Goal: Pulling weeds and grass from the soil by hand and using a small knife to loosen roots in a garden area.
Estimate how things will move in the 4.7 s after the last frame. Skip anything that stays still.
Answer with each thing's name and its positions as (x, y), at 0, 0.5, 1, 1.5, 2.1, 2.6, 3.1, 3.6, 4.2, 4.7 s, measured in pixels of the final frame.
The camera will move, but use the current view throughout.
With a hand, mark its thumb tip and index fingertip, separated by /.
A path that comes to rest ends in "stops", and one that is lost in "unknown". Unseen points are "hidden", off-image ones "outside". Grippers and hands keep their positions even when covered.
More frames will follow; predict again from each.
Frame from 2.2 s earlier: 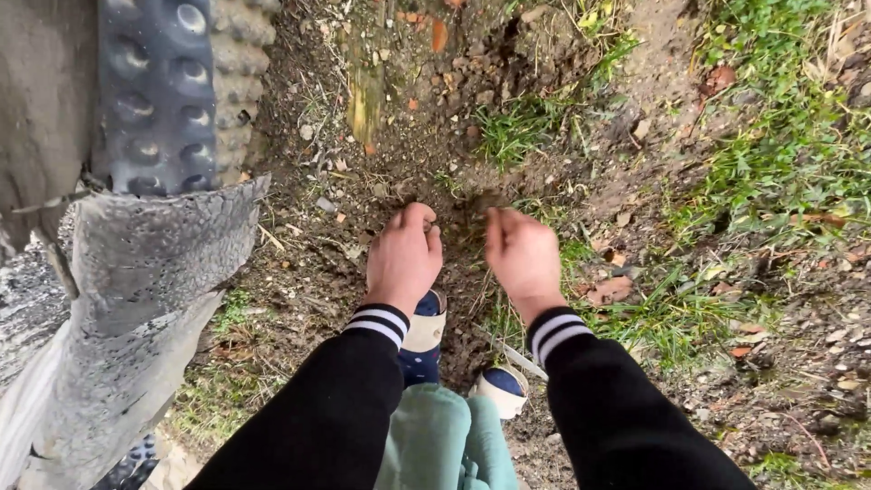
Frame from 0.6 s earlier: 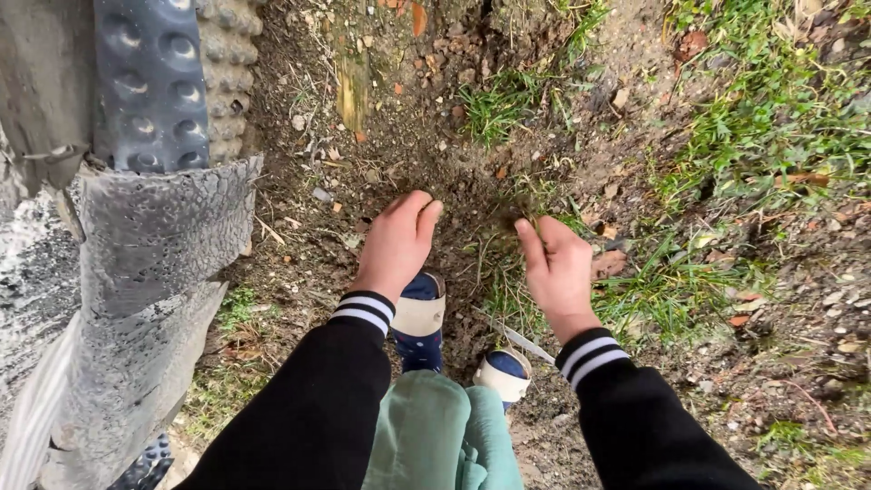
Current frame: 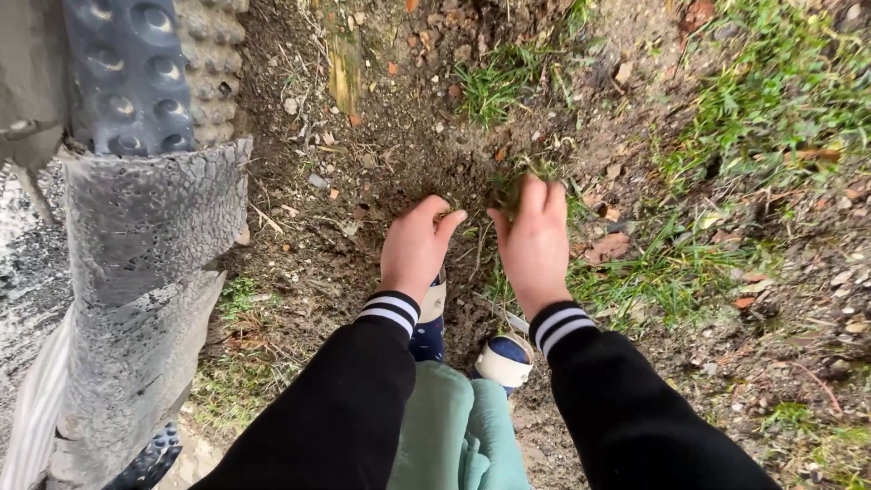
bunch of thin muddy weeds: (514, 189) (533, 203) (518, 176) (545, 186) (546, 169) (577, 221) (543, 187) (561, 211) (650, 189) (528, 338)
small pinch of grass blades: (442, 216) (436, 226) (448, 218) (402, 250) (454, 214) (488, 215) (490, 209) (515, 204) (501, 190) (442, 411)
left hand: (464, 213)/(448, 210) (457, 224)/(441, 218) (468, 217)/(452, 211) (424, 248)/(410, 242) (476, 221)/(462, 214) (507, 219)/(491, 212) (510, 209)/(494, 204) (526, 212)/(514, 209) (513, 203)/(495, 191) (523, 422)/(483, 389)
right hand: (499, 209)/(524, 192) (551, 219)/(542, 207) (517, 196)/(524, 172) (553, 201)/(564, 186) (539, 183)/(553, 193) (577, 234)/(583, 224) (534, 199)/(549, 212) (551, 231)/(559, 250) (631, 188)/(635, 203) (571, 309)/(510, 261)

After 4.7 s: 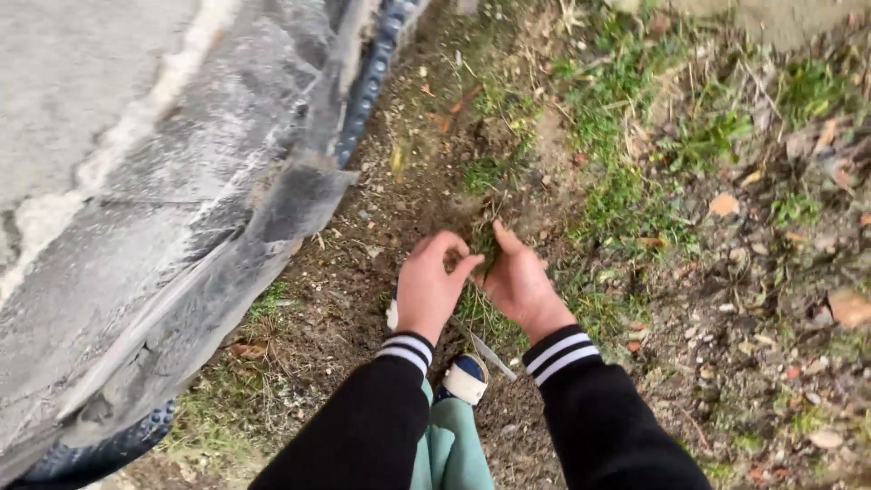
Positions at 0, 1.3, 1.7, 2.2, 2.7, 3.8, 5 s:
left hand: (481, 258)/(468, 252) (352, 330)/(353, 331) (434, 278)/(430, 267) (464, 249)/(462, 235) (490, 243)/(452, 187) (487, 241)/(452, 183) (516, 198)/(546, 174)
right hand: (498, 214)/(483, 223) (404, 284)/(402, 282) (505, 293)/(507, 299) (499, 213)/(520, 230) (504, 237)/(508, 247) (548, 202)/(565, 207) (542, 191)/(553, 204)

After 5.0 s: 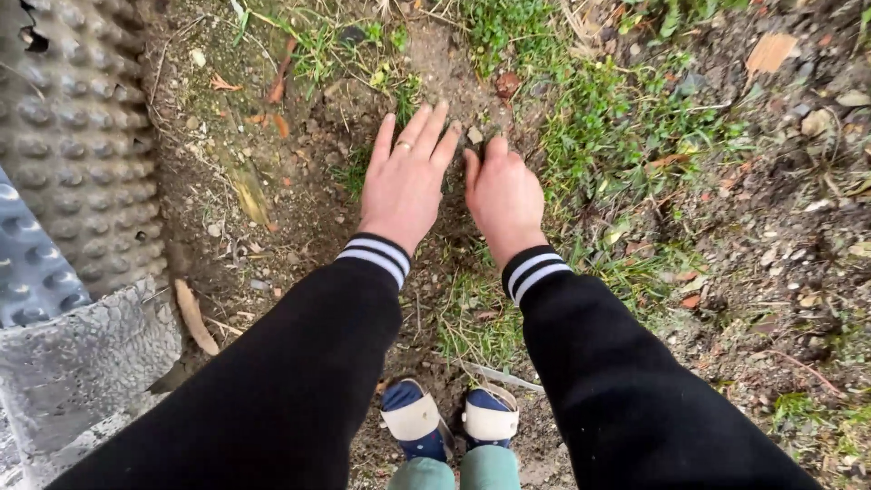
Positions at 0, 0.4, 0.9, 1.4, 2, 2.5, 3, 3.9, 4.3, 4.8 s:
small muddy weed root: hidden hidden (485, 175) (460, 158) (498, 158) (539, 158) (450, 238) hidden hidden hidden
left hand: (426, 184)/(454, 128) (418, 205)/(450, 130) (415, 201)/(448, 125) (404, 197)/(444, 122) (396, 192)/(443, 124) (411, 200)/(448, 126) (396, 272)/(386, 278) outside (308, 441)/(313, 429) (340, 475)/(346, 467)
right hand: (462, 156)/(489, 168) (461, 162)/(474, 185) (465, 177)/(485, 183) (457, 162)/(471, 170) (513, 122)/(520, 125) (544, 173)/(541, 170) (454, 246)/(467, 248) outside (347, 353)/(342, 331) (295, 441)/(301, 420)

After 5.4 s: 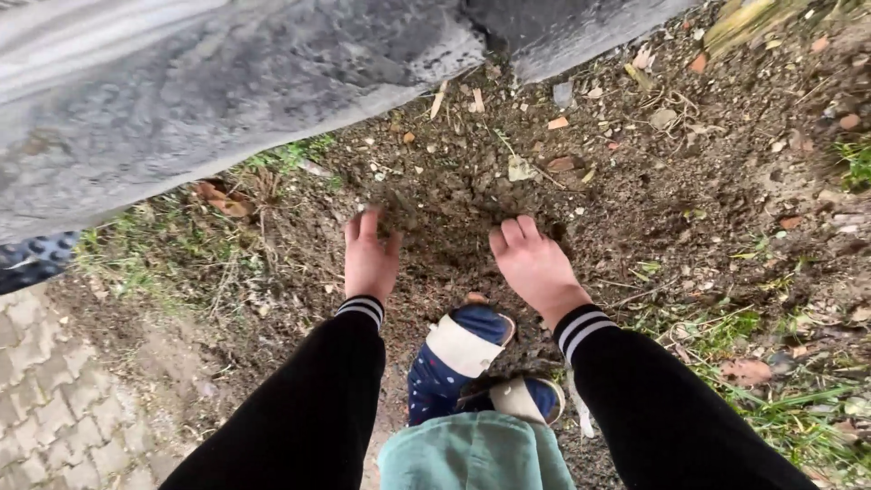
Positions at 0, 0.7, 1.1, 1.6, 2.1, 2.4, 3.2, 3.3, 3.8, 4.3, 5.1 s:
small metal knife: (578, 402) (578, 402) (578, 402) (578, 402) (578, 402) (578, 402) (578, 402) (578, 402) (578, 402) (578, 402) (801, 394)
left hand: (395, 233)/(380, 209) (380, 261)/(374, 260) (418, 284)/(413, 274) (206, 316)/(185, 298) (650, 368)/(600, 302) unknown
right hand: (511, 238)/(506, 244) (505, 276)/(509, 255) (514, 285)/(514, 273) (271, 399)/(331, 313) outside outside outside/(870, 334) (859, 364)/(824, 341) (624, 450)/(609, 435) (584, 427)/(590, 413) (826, 431)/(804, 417)

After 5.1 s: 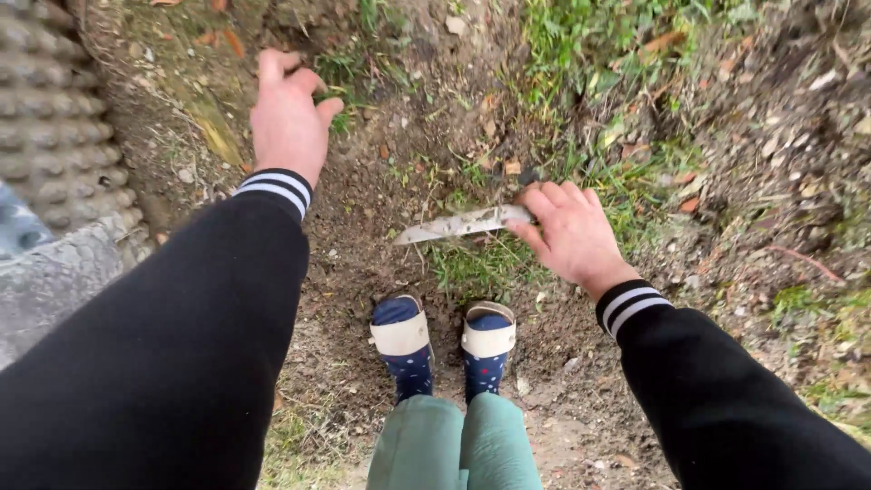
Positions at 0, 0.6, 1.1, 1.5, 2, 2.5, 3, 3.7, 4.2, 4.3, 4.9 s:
small metal knife: (476, 222) (461, 71) (355, 71) (338, 48) (326, 67) (314, 58) (371, 128) (384, 119) (428, 124) stops
green grass tuft with soil-covered roots: (340, 82) (340, 82) (338, 101) (340, 106) (337, 108) (338, 104) (342, 103) (286, 151) (241, 102) (208, 96) (300, 125)
left hand: (341, 96)/(320, 90) (332, 106)/(316, 95) (336, 118)/(326, 129) (336, 122)/(327, 134) (337, 122)/(320, 121) (326, 130)/(317, 113) (328, 117)/(320, 115) (260, 158)/(268, 150) (201, 106)/(214, 91) (224, 109)/(235, 100) (282, 132)/(289, 114)
right hand: (508, 226)/(528, 210) (506, 97)/(524, 81) (385, 61)/(455, 79) (403, 40)/(424, 42) (373, 35)/(399, 31) (339, 27)/(354, 16) (374, 135)/(391, 169) (387, 139)/(403, 112) (333, 129)/(353, 138) (324, 123)/(345, 135) (328, 125)/(312, 98)

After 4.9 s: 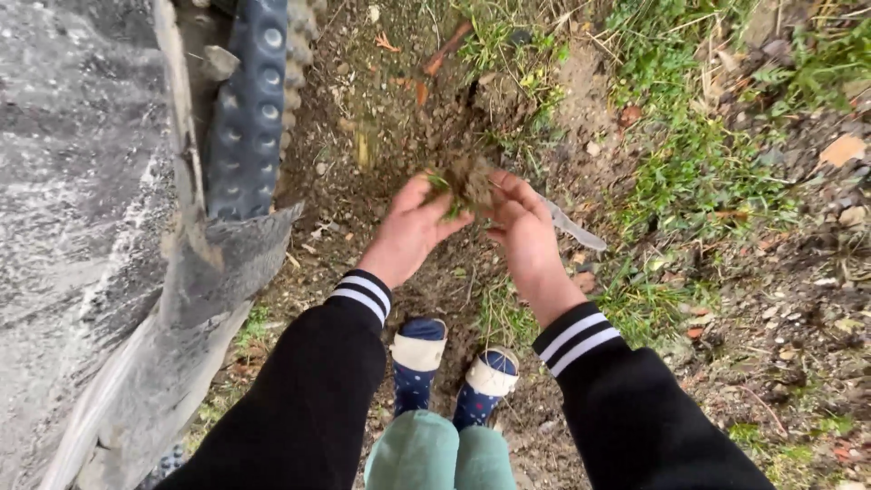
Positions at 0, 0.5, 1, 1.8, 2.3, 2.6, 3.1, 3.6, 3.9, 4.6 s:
green grass tuft with soil-covered roots: (461, 184) (447, 240) (211, 484) hidden hidden hidden hidden hidden hidden hidden
left hand: (454, 189)/(460, 175) (440, 255)/(420, 228) (373, 386)/(357, 371) (413, 352)/(410, 340) (477, 327)/(469, 316) (469, 288)/(461, 282) (524, 221)/(507, 215) (518, 256)/(504, 249) (531, 254)/(505, 242) (541, 327)/(528, 307)
right hand: (499, 203)/(486, 174) (471, 214)/(476, 217) (195, 466)/(226, 442) (663, 370)/(640, 341) (701, 386)/(679, 373) (667, 349)/(646, 337) (689, 342)/(665, 332) (688, 346)/(664, 336) (672, 316)/(653, 315) (730, 300)/(697, 286)

